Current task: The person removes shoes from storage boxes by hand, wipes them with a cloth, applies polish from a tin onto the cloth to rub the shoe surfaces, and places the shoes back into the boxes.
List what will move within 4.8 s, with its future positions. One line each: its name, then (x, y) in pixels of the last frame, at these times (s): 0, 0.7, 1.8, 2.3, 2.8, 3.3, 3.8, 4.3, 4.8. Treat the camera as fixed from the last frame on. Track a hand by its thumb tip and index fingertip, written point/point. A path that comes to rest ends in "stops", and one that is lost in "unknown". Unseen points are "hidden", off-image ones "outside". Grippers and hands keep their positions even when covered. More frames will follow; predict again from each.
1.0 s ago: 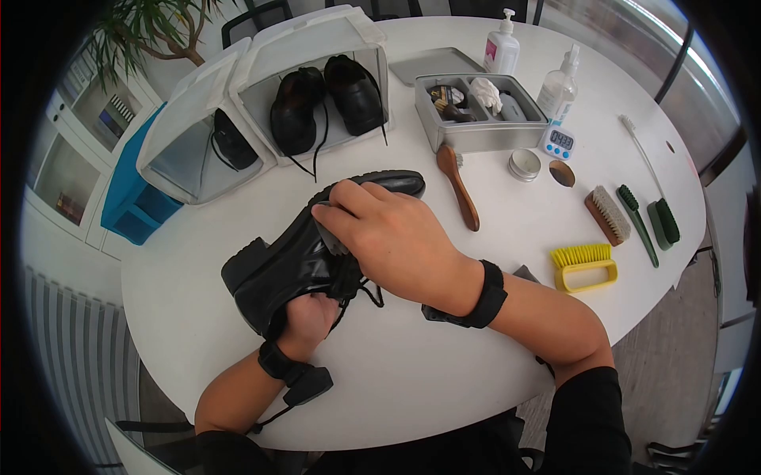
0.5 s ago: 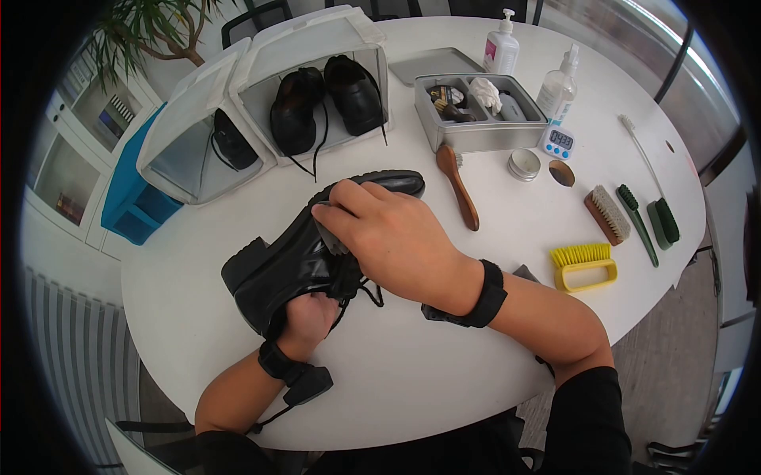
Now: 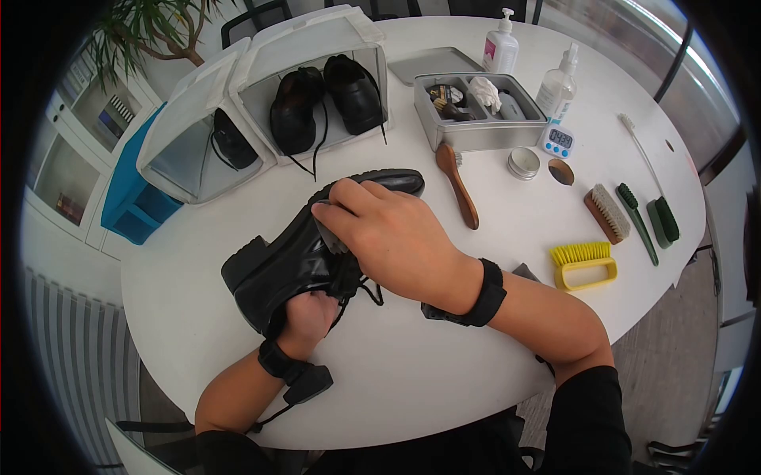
black leather lace-up shoe: (306, 252) (306, 252) (300, 244) (267, 224) (176, 262) (239, 276) (278, 279) (265, 285) (219, 215)
grey polishing cloth: (332, 234) (331, 235) (340, 227) (321, 257) (328, 241) (359, 182) (382, 166) (449, 156) (483, 92)
left hand: (299, 257)/(326, 229) (299, 257)/(328, 230) (283, 254)/(312, 227) (231, 238)/(261, 202) (198, 284)/(199, 252) (245, 300)/(246, 283) (253, 330)/(274, 312) (258, 289)/(256, 261) (212, 222)/(206, 193)
right hand: (349, 235)/(337, 218) (350, 236)/(327, 211) (370, 227)/(335, 205) (345, 257)/(318, 231) (357, 241)/(323, 223) (403, 189)/(362, 161) (409, 179)/(411, 159) (471, 167)/(483, 139) (500, 113)/(515, 97)

